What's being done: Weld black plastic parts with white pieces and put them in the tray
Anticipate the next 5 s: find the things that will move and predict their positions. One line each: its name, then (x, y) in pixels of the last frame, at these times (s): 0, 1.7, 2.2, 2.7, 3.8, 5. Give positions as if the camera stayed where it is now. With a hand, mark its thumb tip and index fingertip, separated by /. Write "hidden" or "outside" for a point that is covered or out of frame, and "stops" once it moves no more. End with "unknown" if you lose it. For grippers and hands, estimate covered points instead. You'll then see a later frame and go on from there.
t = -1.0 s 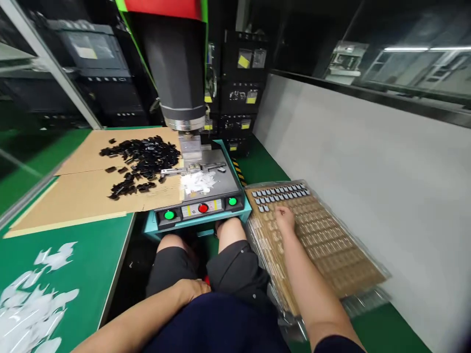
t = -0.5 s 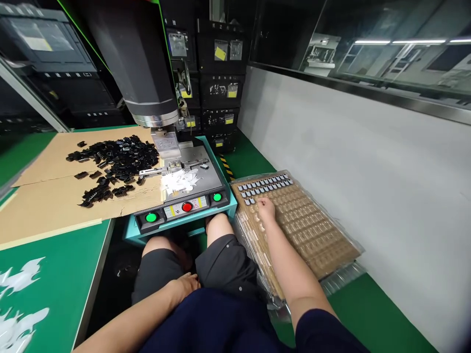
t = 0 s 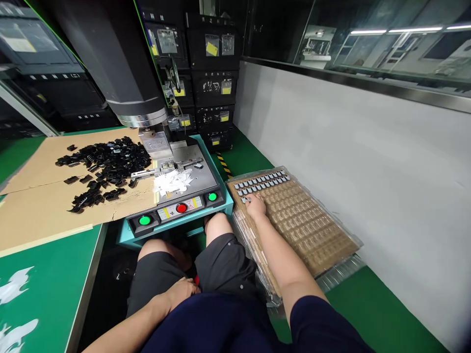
black and white welded part: (244, 200) (242, 194) (237, 195) (247, 192) (245, 190) (244, 201)
right hand: (247, 201)/(245, 198) (239, 194)/(243, 193) (234, 196)/(240, 192) (246, 197)/(247, 191) (246, 194)/(245, 187) (248, 200)/(248, 199)

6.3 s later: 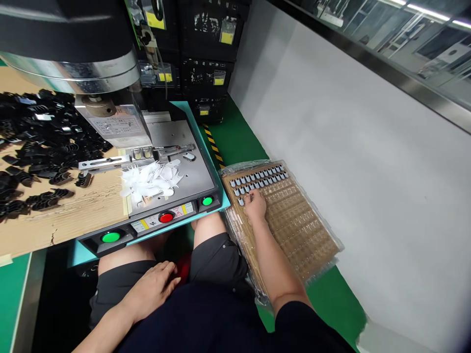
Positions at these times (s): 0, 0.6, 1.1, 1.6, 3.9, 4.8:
black and white welded part: (249, 197) (239, 193) (239, 194) (259, 197) (246, 196) (246, 196)
left hand: (179, 276)/(176, 278) (178, 276)/(175, 278) (178, 276)/(175, 278) (178, 276)/(174, 279) (174, 301)/(168, 283) (134, 153)/(142, 153)
right hand: (248, 195)/(247, 194) (238, 196)/(243, 188) (239, 199)/(239, 197) (256, 197)/(259, 195) (176, 159)/(174, 158) (156, 151)/(153, 150)

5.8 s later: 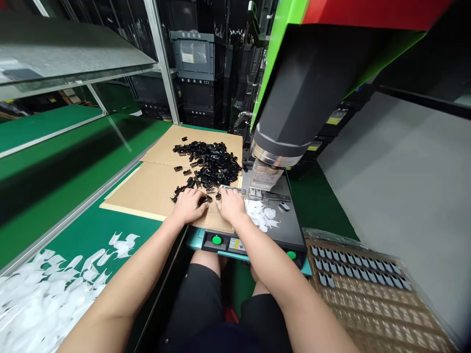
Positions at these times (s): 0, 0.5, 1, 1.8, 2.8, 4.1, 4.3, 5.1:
black plastic part: (205, 199) (214, 203) (222, 208) (258, 193) (260, 199) (260, 199) (253, 197) (267, 216)
black plastic part: (219, 196) (220, 197) (265, 198) (269, 195) (271, 201) (271, 201) (276, 199) (277, 218)
left hand: (206, 203)/(204, 197) (217, 209)/(218, 204) (223, 209)/(218, 206) (250, 196)/(249, 193) (217, 241)/(225, 222) (247, 206)/(241, 190) (249, 197)/(244, 183) (259, 220)/(254, 210)
right hand: (217, 201)/(220, 191) (222, 201)/(221, 196) (259, 198)/(257, 193) (264, 203)/(259, 192) (295, 257)/(291, 234) (272, 207)/(271, 197) (270, 199)/(270, 190) (262, 219)/(262, 209)

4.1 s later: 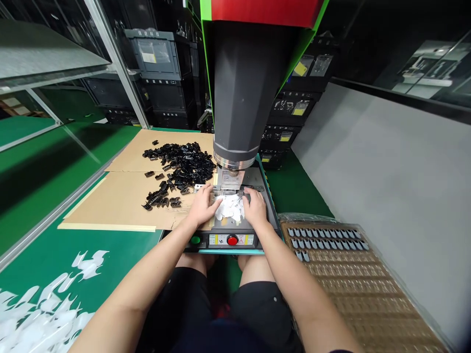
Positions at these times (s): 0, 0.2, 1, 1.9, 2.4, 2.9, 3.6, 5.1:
black plastic part: (224, 192) (220, 189) (227, 205) (223, 233) (223, 234) (221, 239) (229, 241) (325, 264)
black plastic part: (237, 192) (242, 188) (237, 205) (230, 232) (232, 234) (236, 237) (240, 240) hidden
left hand: (221, 200)/(215, 186) (223, 192)/(217, 178) (230, 210)/(227, 203) (227, 238)/(224, 226) (227, 239)/(224, 229) (221, 234)/(226, 227) (227, 242)/(224, 232) unknown
right hand: (245, 197)/(244, 188) (244, 190)/(242, 182) (234, 210)/(235, 200) (230, 234)/(233, 223) (231, 236)/(234, 227) (239, 234)/(237, 222) (238, 241)/(239, 229) (314, 265)/(318, 262)

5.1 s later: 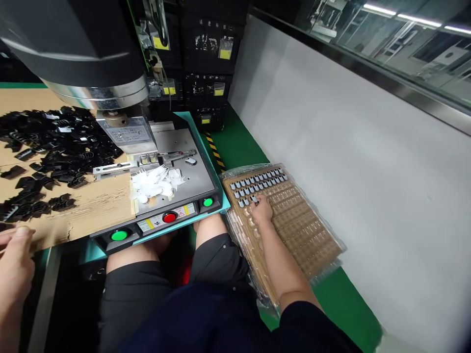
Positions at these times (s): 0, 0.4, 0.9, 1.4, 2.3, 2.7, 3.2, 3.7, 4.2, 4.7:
thin white plastic piece: hidden hidden hidden hidden (162, 182) (128, 172) (142, 157) hidden hidden hidden
thin white plastic piece: hidden hidden hidden hidden (176, 179) (168, 169) (152, 156) (146, 155) hidden hidden
black plastic part: hidden hidden hidden hidden hidden hidden hidden hidden (20, 202) (38, 202)
black plastic part: hidden hidden hidden hidden hidden hidden hidden hidden (42, 197) (59, 188)
right hand: (253, 202)/(256, 198) (253, 201)/(256, 196) (257, 198)/(257, 192) (249, 189)/(251, 183) (178, 181)/(174, 181) (176, 169)/(165, 163) (155, 160)/(146, 157) (155, 166)/(150, 152) (78, 205)/(70, 197) (85, 190)/(84, 181)

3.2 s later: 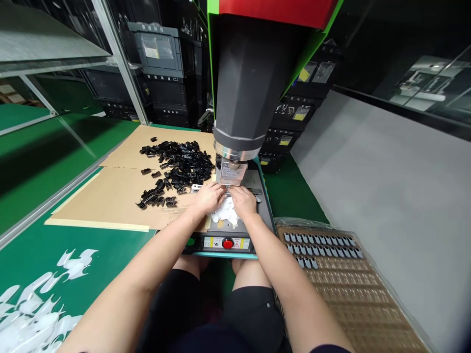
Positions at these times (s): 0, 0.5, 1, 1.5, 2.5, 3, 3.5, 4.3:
black plastic part: hidden hidden (163, 199) (168, 202) (224, 187) (227, 192) stops
black plastic part: hidden hidden (171, 200) (178, 197) (230, 188) (233, 192) stops
left hand: (226, 196)/(227, 193) (219, 199)/(220, 190) (170, 205)/(173, 197) (178, 205)/(177, 203) (227, 193)/(226, 189) (198, 223)/(199, 204) (196, 237)/(198, 212) (229, 221)/(222, 198)
right hand: (232, 194)/(226, 190) (229, 198)/(228, 186) (177, 210)/(175, 203) (183, 201)/(184, 194) (231, 194)/(230, 188) (259, 227)/(258, 211) (262, 237)/(260, 220) (230, 213)/(238, 196)

